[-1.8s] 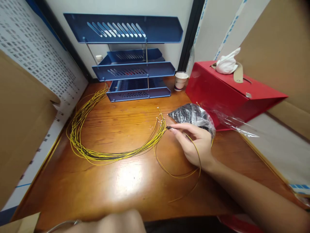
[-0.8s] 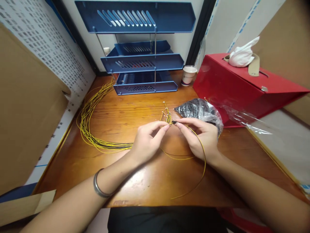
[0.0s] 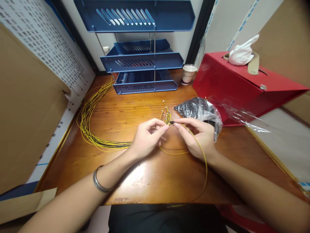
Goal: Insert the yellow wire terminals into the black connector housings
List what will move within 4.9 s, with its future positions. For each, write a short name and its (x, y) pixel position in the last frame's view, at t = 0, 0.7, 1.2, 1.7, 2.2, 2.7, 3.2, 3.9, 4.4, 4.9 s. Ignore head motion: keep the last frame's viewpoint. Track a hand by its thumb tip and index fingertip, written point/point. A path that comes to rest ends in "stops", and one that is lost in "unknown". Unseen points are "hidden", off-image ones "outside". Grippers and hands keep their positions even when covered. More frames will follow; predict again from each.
small black connector housing: (172, 122) (170, 123) (174, 119) (172, 117) (174, 119) (181, 111) (182, 110) (180, 110) (191, 110) (178, 112)
yellow and black wire pair: (202, 150) (196, 149) (209, 138) (225, 125) (216, 135) (234, 104) (218, 111) (210, 114) (227, 107) (201, 119)
left hand: (172, 127)/(167, 131) (171, 126)/(169, 129) (170, 126)/(169, 129) (168, 124)/(167, 129) (170, 126)/(169, 131) (170, 124)/(168, 129) (169, 123)/(166, 130) (169, 122)/(164, 128) (172, 126)/(167, 132) (167, 121)/(167, 124)
right hand: (176, 125)/(172, 123) (174, 126)/(171, 123) (178, 117)/(175, 119) (199, 97)/(179, 112) (177, 116)/(172, 117) (213, 90)/(213, 96) (196, 105)/(203, 102) (198, 118)/(194, 113) (207, 101)/(209, 95) (181, 113)/(188, 103)

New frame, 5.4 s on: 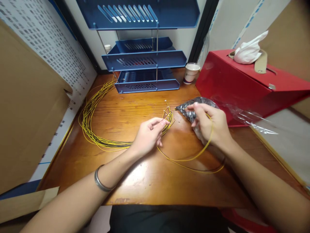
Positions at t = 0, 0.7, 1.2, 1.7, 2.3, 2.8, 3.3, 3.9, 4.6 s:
small black connector housing: (186, 109) (176, 123) (179, 130) (184, 131) (178, 124) (173, 118) (170, 120) stops
yellow and black wire pair: (212, 126) (221, 153) (221, 156) (220, 160) (219, 163) (215, 169) (223, 146) (225, 141) (224, 134)
left hand: (169, 121)/(169, 126) (170, 123)/(167, 133) (173, 128)/(169, 137) (173, 126)/(169, 135) (170, 120)/(167, 128) (173, 123)/(170, 128) (176, 128)/(176, 132) (169, 124)/(167, 127) (170, 125)/(167, 130)
right hand: (192, 105)/(186, 107) (171, 109)/(185, 116) (163, 125)/(176, 118) (165, 104)/(179, 102) (169, 123)/(181, 139) (171, 113)/(173, 119) (170, 116)/(172, 122) stops

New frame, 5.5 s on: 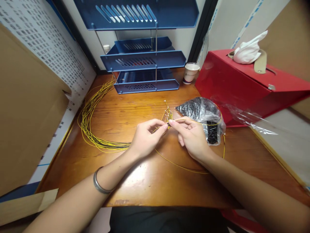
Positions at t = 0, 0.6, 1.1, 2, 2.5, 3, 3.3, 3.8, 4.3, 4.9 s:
yellow and black wire pair: (224, 136) (225, 136) (225, 136) (226, 132) (227, 136) (224, 143) (225, 144) (226, 146) (227, 148) (225, 149)

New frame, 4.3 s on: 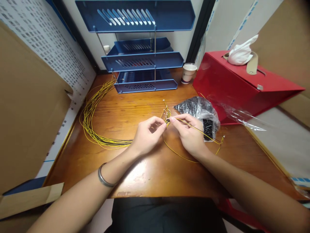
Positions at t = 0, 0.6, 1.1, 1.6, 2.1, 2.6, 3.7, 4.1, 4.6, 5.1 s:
yellow and black wire pair: (218, 143) (217, 144) (214, 150) (214, 151) (216, 150) (213, 148) (221, 149) (230, 143) (243, 122) (243, 139)

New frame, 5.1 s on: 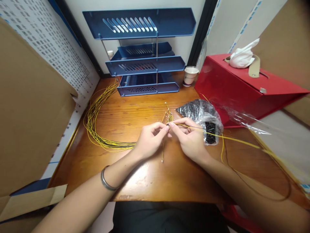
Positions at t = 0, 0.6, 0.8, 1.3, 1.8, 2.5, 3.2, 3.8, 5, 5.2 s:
small black connector housing: (168, 124) (169, 124) (174, 121) (171, 123) (172, 122) (173, 121) (169, 123) stops
yellow and black wire pair: (247, 143) (248, 152) (248, 152) (247, 142) (247, 144) (247, 135) (247, 153) stops
left hand: (173, 127)/(171, 135) (172, 126)/(170, 134) (171, 127)/(170, 133) (170, 128)/(170, 132) (169, 127)/(168, 129) (167, 124)/(167, 126) (168, 126)/(169, 126) stops

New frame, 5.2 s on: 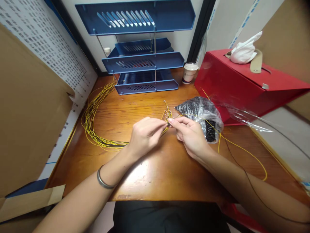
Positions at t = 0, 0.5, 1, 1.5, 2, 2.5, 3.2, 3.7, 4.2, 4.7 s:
left hand: (165, 127)/(168, 127) (166, 126)/(168, 123) (167, 125)/(168, 121) (163, 124)/(165, 118) (163, 124)/(166, 119) (166, 125)/(166, 120) (166, 126)/(168, 120) (168, 127)/(169, 121) (163, 125)/(167, 117) (162, 125)/(167, 118)
right hand: (168, 119)/(171, 124) (169, 118)/(171, 122) (171, 118)/(171, 122) (171, 122)/(168, 120) (171, 124)/(167, 121) stops

